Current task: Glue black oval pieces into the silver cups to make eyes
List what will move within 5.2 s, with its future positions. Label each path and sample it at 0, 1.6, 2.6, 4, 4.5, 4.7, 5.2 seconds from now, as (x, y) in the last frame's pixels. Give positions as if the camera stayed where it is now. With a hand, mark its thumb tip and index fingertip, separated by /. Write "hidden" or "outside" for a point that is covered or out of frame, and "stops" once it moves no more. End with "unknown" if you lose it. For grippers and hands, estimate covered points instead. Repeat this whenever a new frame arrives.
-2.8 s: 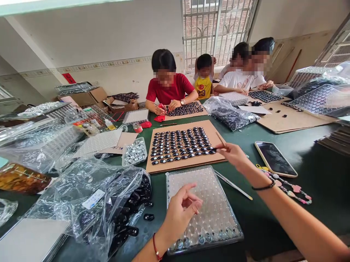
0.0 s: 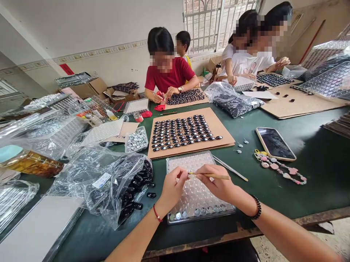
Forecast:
wooden pick-up stick: (211, 175) (220, 159) (221, 163) (219, 164) (221, 166) (221, 166) (218, 172)
black oval piece: hidden (115, 142) (151, 159) (181, 173) (182, 170) (183, 173) (186, 176)
small silver cup: (189, 172) (197, 166) (196, 172) (194, 172) stops
left hand: (187, 171)/(189, 179) (126, 142)/(115, 133) (154, 161)/(153, 163) (186, 171)/(180, 175) (186, 172)/(187, 167) (192, 176)/(189, 167) (195, 177)/(195, 177)
right hand: (199, 174)/(197, 178) (212, 158)/(210, 167) (210, 162)/(209, 170) (207, 165)/(206, 171) (208, 165)/(208, 173) (207, 167)/(208, 175) (204, 171)/(201, 177)

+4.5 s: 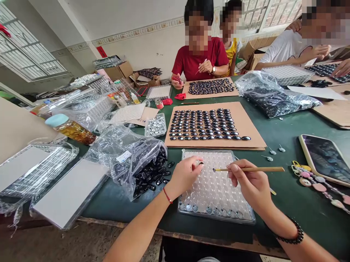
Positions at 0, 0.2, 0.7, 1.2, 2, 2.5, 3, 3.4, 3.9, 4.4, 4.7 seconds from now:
wooden pick-up stick: (250, 170) (250, 170) (244, 175) (234, 182) (230, 162) (222, 161) (250, 124) (254, 125) (261, 205) (228, 171) (227, 179)
black oval piece: (201, 164) (201, 167) (205, 171) (205, 172) (207, 176) (210, 169) (244, 131) (244, 134) stops
black oval piece: hidden hidden hidden hidden hidden hidden (194, 159) (197, 159) (196, 159) (195, 169) (194, 168)
left hand: (202, 166)/(204, 161) (208, 171)/(206, 161) (212, 174)/(211, 173) (215, 178)/(213, 171) (215, 180)/(215, 177) (211, 174)/(211, 163) (201, 161)/(202, 157) (201, 160)/(201, 160) (202, 160)/(202, 160) (208, 168)/(207, 171) (205, 166)/(202, 174)
right hand: (233, 166)/(230, 173) (231, 167)/(229, 175) (227, 171)/(220, 175) (219, 177)/(215, 181) (222, 163)/(222, 176) (216, 167)/(212, 161) (248, 130)/(247, 130) (251, 127)/(250, 129) (247, 204)/(250, 218) (216, 175)/(219, 181) (216, 176)/(211, 178)

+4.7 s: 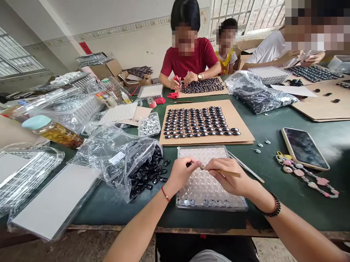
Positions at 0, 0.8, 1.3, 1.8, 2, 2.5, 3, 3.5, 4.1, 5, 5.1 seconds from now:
wooden pick-up stick: (222, 172) (239, 153) (246, 153) (243, 156) (234, 162) (230, 170) (226, 171) (219, 156) (237, 137) (249, 140) (243, 172)
black oval piece: (190, 164) (185, 162) (177, 157) (186, 158) (196, 166) (200, 166) (200, 167) (199, 170) (227, 143) (233, 126) (233, 126)
black oval piece: hidden hidden hidden hidden hidden hidden hidden hidden hidden (190, 153) (200, 161)
small silver cup: (202, 167) (212, 159) (213, 156) (210, 160) (205, 162) hidden hidden hidden hidden hidden hidden
left hand: (201, 162)/(198, 170) (200, 159)/(199, 163) (185, 148)/(185, 144) (193, 153)/(192, 155) (207, 168)/(203, 166) (208, 170)/(206, 164) (208, 171)/(207, 165) (208, 172)/(209, 169) (170, 163)/(170, 157) (195, 158)/(194, 155) (206, 164)/(204, 163)
right hand: (212, 170)/(207, 172) (224, 153)/(219, 160) (235, 151)/(226, 153) (231, 154)/(223, 158) (220, 160)/(217, 164) (217, 166)/(213, 169) (214, 168)/(210, 172) (215, 155)/(215, 166) (224, 143)/(223, 141) (242, 139)/(236, 150) (233, 170)/(236, 182)

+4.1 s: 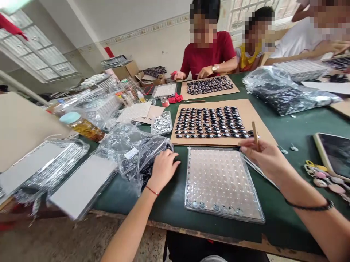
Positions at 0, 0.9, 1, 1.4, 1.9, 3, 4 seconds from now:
wooden pick-up stick: (256, 140) (271, 144) (262, 179) (268, 192) (238, 175) (282, 166) (240, 178)
black oval piece: (243, 146) (251, 128) stops
black oval piece: hidden (201, 154) (212, 163) (209, 173) (206, 169) (176, 140) (211, 169)
small silver cup: hidden hidden hidden (235, 186) (218, 168) (235, 160) (217, 170)
left hand: (180, 161)/(180, 156) (207, 159)/(205, 156) (218, 166)/(216, 165) (223, 177)/(221, 178) (215, 167)/(216, 172) (186, 136)/(185, 133) (221, 174)/(220, 167)
right hand: (240, 146)/(238, 144) (261, 143)/(254, 154) (250, 176)/(252, 190) (247, 185)/(242, 191) (226, 170)/(220, 173) (263, 161)/(252, 161) (229, 174)/(223, 176)

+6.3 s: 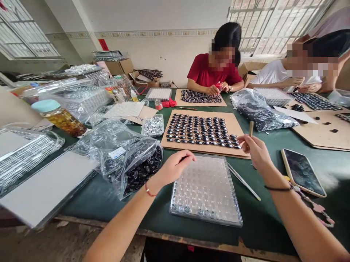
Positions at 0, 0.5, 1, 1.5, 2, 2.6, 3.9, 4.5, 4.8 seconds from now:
wooden pick-up stick: (234, 178) (238, 207) (226, 177) (250, 171) (251, 172) (231, 184) (223, 164) (215, 162) (215, 160)
black oval piece: (227, 144) (233, 135) stops
black oval piece: (183, 159) (191, 172) (195, 173) (157, 130) (174, 146) (200, 173) (196, 172) (204, 172) (210, 170)
small silver cup: hidden (218, 208) (203, 173) (214, 167) (216, 166) (207, 174) hidden hidden hidden
left hand: (191, 159)/(193, 163) (203, 174)/(201, 175) (206, 178)/(203, 173) (166, 132)/(164, 129) (162, 127)/(159, 125) (207, 178)/(204, 171) (204, 173)/(206, 174) (204, 177)/(208, 170) (201, 175)/(209, 173)

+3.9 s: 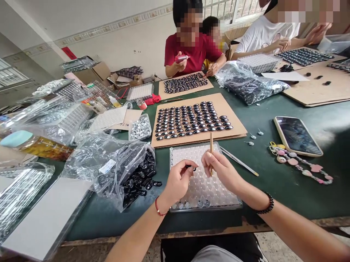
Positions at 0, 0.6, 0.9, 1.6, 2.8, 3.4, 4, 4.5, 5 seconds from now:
wooden pick-up stick: (211, 154) (204, 153) (203, 151) (208, 148) (228, 122) (228, 128) (222, 141) (212, 180) (218, 173)
black oval piece: (187, 167) (194, 166) (199, 163) (197, 157) (224, 124) hidden hidden hidden hidden
handful of black oval pieces: hidden hidden hidden hidden hidden hidden (146, 158) (153, 161) (156, 161)
small silver cup: hidden hidden hidden hidden hidden hidden hidden (209, 207) (209, 189)
left hand: (195, 167)/(198, 167) (195, 170)/(198, 163) (192, 170)/(198, 166) (181, 160)/(181, 161) (155, 173)/(155, 171) (153, 167)/(154, 163) (149, 151)/(148, 148) (157, 157)/(156, 148) (159, 158)/(159, 148)
right hand: (205, 154)/(205, 166) (198, 166)/(197, 166) (196, 164)/(196, 165) (205, 156)/(204, 157) (225, 128)/(220, 127) (226, 134)/(219, 135) (221, 145)/(215, 146) (209, 186)/(209, 198) (212, 179)/(211, 189)

